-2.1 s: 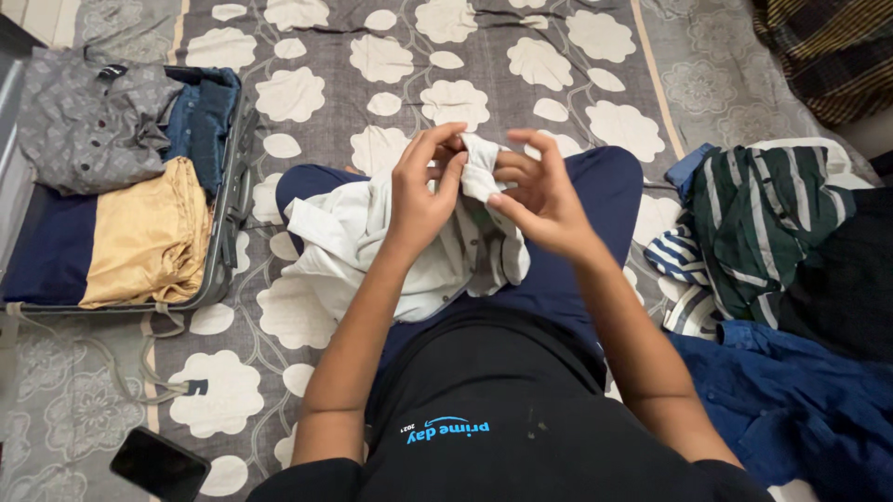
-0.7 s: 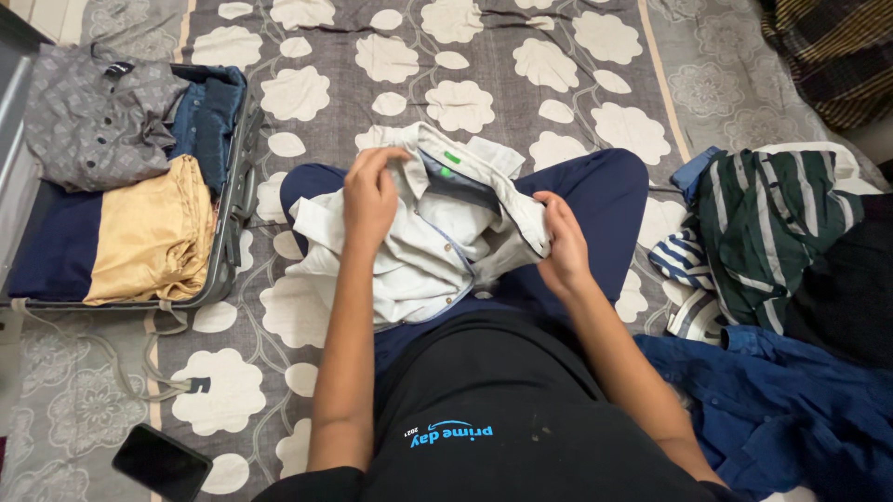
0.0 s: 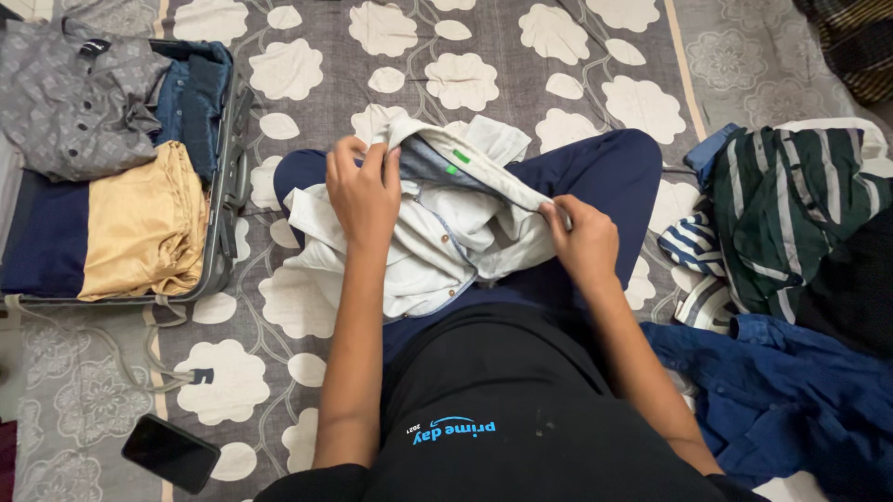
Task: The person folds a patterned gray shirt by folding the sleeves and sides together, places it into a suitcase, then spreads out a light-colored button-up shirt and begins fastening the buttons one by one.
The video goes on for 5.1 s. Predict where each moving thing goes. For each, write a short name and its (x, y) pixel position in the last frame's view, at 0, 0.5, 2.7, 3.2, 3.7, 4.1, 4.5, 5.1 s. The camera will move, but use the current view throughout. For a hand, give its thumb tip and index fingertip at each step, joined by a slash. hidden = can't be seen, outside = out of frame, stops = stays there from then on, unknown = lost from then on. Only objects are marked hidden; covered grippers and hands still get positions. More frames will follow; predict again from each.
light gray long-sleeve button-up shirt: (424, 230) (434, 227) hidden (507, 74) (487, 67) (466, 64) (472, 62) (478, 59)
left hand: (398, 150)/(385, 150) (450, 137)/(422, 99) unknown
right hand: (544, 206)/(554, 206) (519, 182)/(507, 170) unknown

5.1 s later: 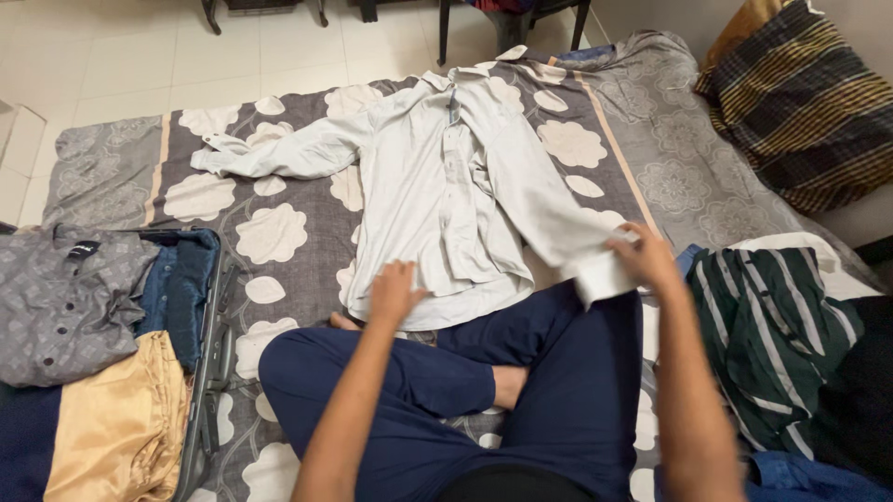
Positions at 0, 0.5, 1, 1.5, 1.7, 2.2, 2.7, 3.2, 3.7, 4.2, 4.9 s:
light gray long-sleeve button-up shirt: (444, 198) (433, 198) (433, 198) (436, 196) (435, 199) (439, 200) (442, 201) (440, 205) (439, 210) (434, 214) (434, 228)
left hand: (426, 293)/(411, 265) (453, 297)/(443, 274) (446, 295)/(445, 285) (480, 263)/(457, 255) (456, 249)/(452, 251) (462, 274)/(454, 265) (489, 305)/(480, 290) (408, 314)/(385, 283) (361, 305)/(363, 306) (455, 318)/(447, 301) (461, 334)/(463, 327)
right hand: (608, 246)/(623, 231) (658, 180)/(671, 161) (503, 273)/(495, 264) (525, 266)/(518, 253) (516, 272)/(512, 253) (539, 284)/(534, 281) (478, 283)/(491, 283) (492, 284)/(493, 275) (500, 283)/(499, 275) (493, 290)/(491, 278) (479, 303)/(473, 288)

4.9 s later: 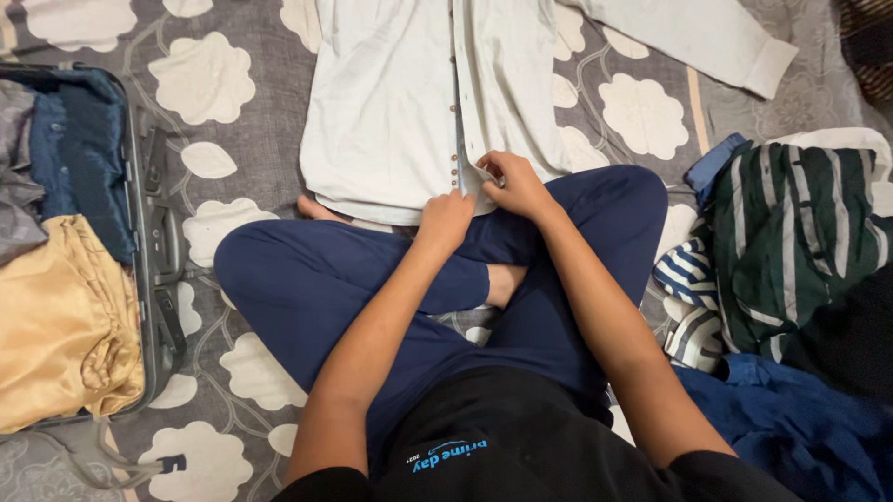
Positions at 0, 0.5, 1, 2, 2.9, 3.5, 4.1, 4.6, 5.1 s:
light gray long-sleeve button-up shirt: (441, 72) (434, 79) (433, 90) (432, 89) (435, 96) (442, 79) (445, 68) (446, 61) (446, 61)
left hand: (461, 214)/(464, 206) (469, 173)/(462, 172) (470, 186)/(465, 189) (450, 163)/(450, 156) (455, 162)/(453, 161) (455, 156)/(455, 156) (463, 149)/(456, 151) (458, 143)/(457, 144) (457, 149)/(455, 143)
right hand: (488, 184)/(482, 163) (476, 194)/(474, 187) (462, 158)/(475, 157) (465, 163)/(475, 163) (468, 167)/(474, 162) (470, 164)/(471, 160) (467, 155)/(471, 158) stops

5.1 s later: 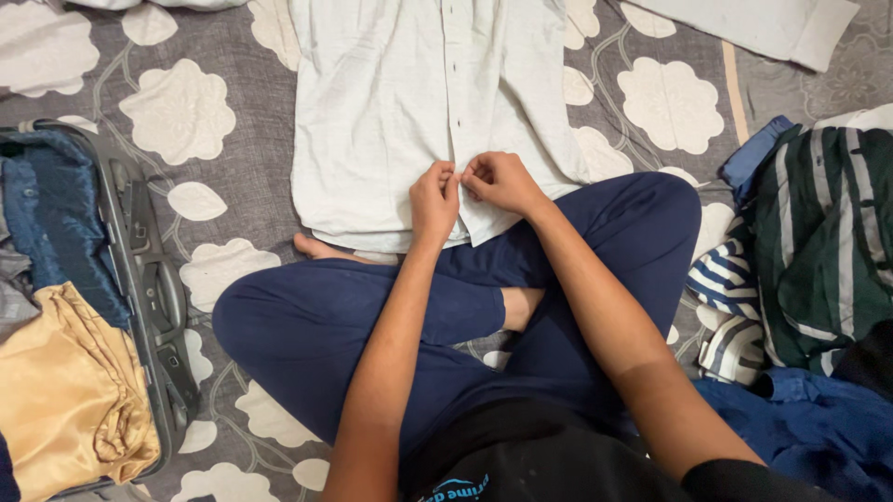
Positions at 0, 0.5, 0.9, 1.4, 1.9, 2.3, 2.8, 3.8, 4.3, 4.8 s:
light gray long-sleeve button-up shirt: (435, 78) (439, 74) (438, 59) (442, 59) (442, 55) (442, 50) (441, 43) (439, 37) (435, 42) (430, 45)
left hand: (455, 173)/(451, 167) (459, 180)/(457, 174) (455, 179)/(454, 174) (455, 177)/(450, 171) (460, 173)/(453, 173) (459, 168)/(453, 166) (459, 150)/(453, 146) (465, 152)/(449, 153) (456, 159)/(452, 161) (451, 160)/(446, 159)
right hand: (465, 178)/(469, 180) (469, 182)/(473, 183) (468, 182)/(473, 181) (464, 181)/(471, 183) (465, 174)/(471, 173) (464, 171)/(470, 172) (462, 158)/(465, 156) (465, 163)/(466, 159) (459, 167)/(466, 163) (460, 171)/(465, 171)

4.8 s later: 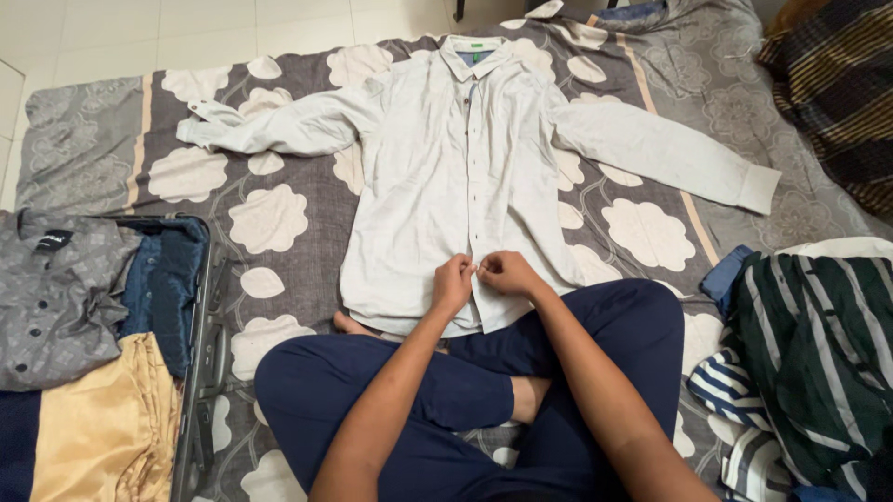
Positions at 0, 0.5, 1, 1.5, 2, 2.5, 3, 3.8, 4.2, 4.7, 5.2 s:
light gray long-sleeve button-up shirt: (460, 184) (460, 179) (462, 190) (460, 193) (453, 190) (450, 196) (449, 196) (444, 200) (447, 198) (454, 197) (456, 205)
left hand: (473, 264)/(469, 265) (473, 267)/(466, 262) (375, 271)/(366, 258) (358, 293)/(337, 283) (351, 314)/(330, 304) (431, 323)/(416, 316) (461, 327)/(451, 317) (446, 343)/(440, 335) (321, 316)/(311, 302) (346, 300)/(346, 293) (329, 307)/(328, 300)
right hand: (480, 273)/(485, 275) (480, 272)/(483, 274) (486, 261)/(489, 261) (484, 272)/(488, 269) (475, 288)/(489, 291) (488, 325)/(483, 311) (484, 318)/(480, 304) (480, 329)/(470, 321) (469, 339)/(464, 325) (467, 345)/(467, 338) (467, 358)/(464, 349)

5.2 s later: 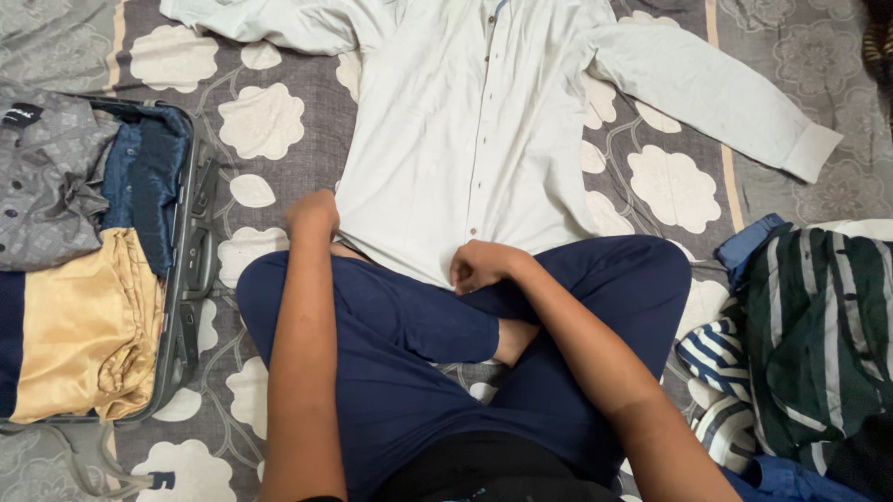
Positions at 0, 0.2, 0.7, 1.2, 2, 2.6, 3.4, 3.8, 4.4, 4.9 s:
left hand: (323, 221)/(323, 214) (325, 241)/(318, 225) (405, 203)/(394, 186) (468, 201)/(476, 184) (474, 196)/(479, 187) (477, 192)/(479, 190) (472, 189)/(473, 190) stops
right hand: (461, 292)/(458, 283) (460, 296)/(457, 288) (466, 217)/(468, 218) (484, 187)/(493, 191) (484, 193)/(488, 192) (487, 194)/(491, 193) (486, 190)/(489, 190) stops

